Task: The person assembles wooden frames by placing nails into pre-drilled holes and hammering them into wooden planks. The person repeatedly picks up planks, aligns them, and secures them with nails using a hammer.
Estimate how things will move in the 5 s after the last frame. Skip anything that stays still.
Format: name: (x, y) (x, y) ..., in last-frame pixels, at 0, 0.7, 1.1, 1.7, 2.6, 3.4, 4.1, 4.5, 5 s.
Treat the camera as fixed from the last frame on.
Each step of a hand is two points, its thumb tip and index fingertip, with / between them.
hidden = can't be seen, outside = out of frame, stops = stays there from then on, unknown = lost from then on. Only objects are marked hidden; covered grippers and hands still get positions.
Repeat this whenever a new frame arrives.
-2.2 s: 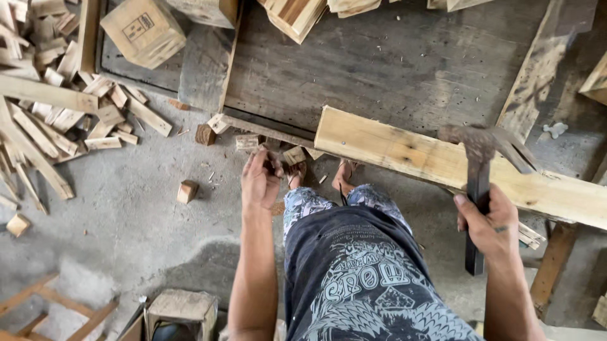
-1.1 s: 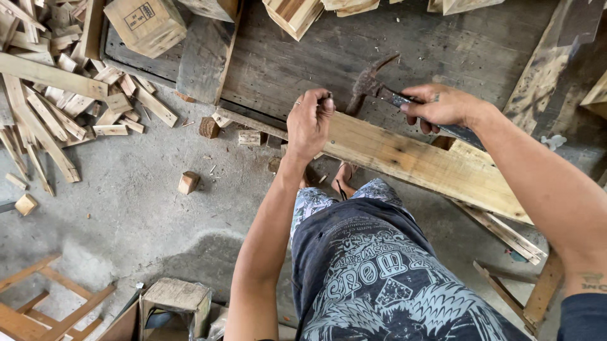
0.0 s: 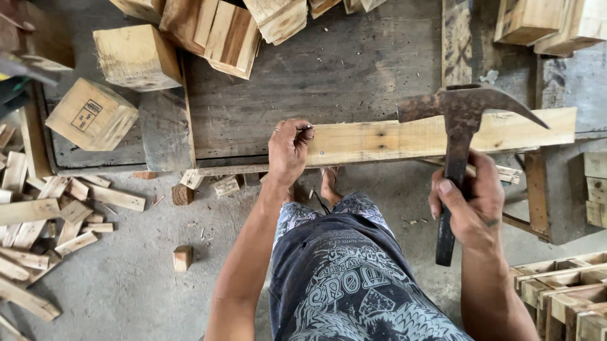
claw hammer with dark handle: (458, 152) (435, 158) (378, 154) (369, 153) (478, 224) (540, 223) (417, 195) (416, 174) (401, 185)
long pale wooden plank: (432, 137) (432, 137) (432, 137) (421, 138) (414, 133) (429, 132) (430, 131) (437, 129) (411, 133)
left hand: (312, 129)/(306, 125) (321, 127)/(317, 124) (326, 148)/(307, 107) (322, 162)/(312, 109) (322, 157)/(310, 108) (315, 157)/(303, 111) (316, 164)/(306, 115) (309, 163)/(300, 117) (275, 166)/(271, 118)
right hand: (445, 178)/(453, 154) (403, 187)/(423, 155) (377, 179)/(386, 146) (363, 172)/(372, 152) (400, 186)/(417, 176) (492, 200)/(507, 196) (355, 181)/(376, 177) (373, 183)/(378, 184) (389, 208)/(399, 199)

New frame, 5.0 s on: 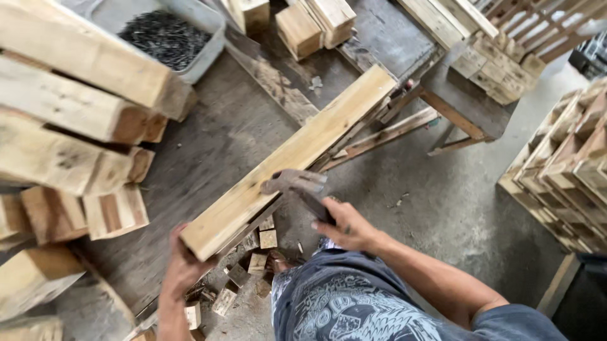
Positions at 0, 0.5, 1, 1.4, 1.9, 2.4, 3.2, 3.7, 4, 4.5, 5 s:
claw hammer with dark handle: (309, 201) (349, 95) (341, 109) (342, 113) (373, 121) (376, 178) (380, 184) (387, 217) (387, 217) (395, 198) (387, 195)
long pale wooden plank: (289, 159) (300, 158) (306, 158) (305, 163) (311, 153) (295, 164) (301, 158) stops
small metal nail: hidden hidden hidden hidden hidden hidden hidden (236, 167) (270, 167) (301, 147) hidden
left hand: (222, 259)/(192, 225) (198, 274)/(154, 269) (287, 165)/(269, 167) (297, 165)/(269, 168) (280, 174)/(261, 186) (268, 176)/(249, 183) (283, 165)/(262, 177) (244, 163)/(239, 148) (272, 169)/(267, 163) (308, 146)/(299, 136) (297, 161)/(298, 163)
right hand: (315, 224)/(318, 211) (348, 109)/(349, 84) (345, 123)/(344, 104) (346, 125)/(346, 106) (372, 133)/(380, 120) (383, 188)/(384, 177) (386, 193)/(381, 177) (391, 230)/(392, 214) (389, 231)/(390, 215) (389, 216)/(388, 202) (381, 210)/(380, 197)

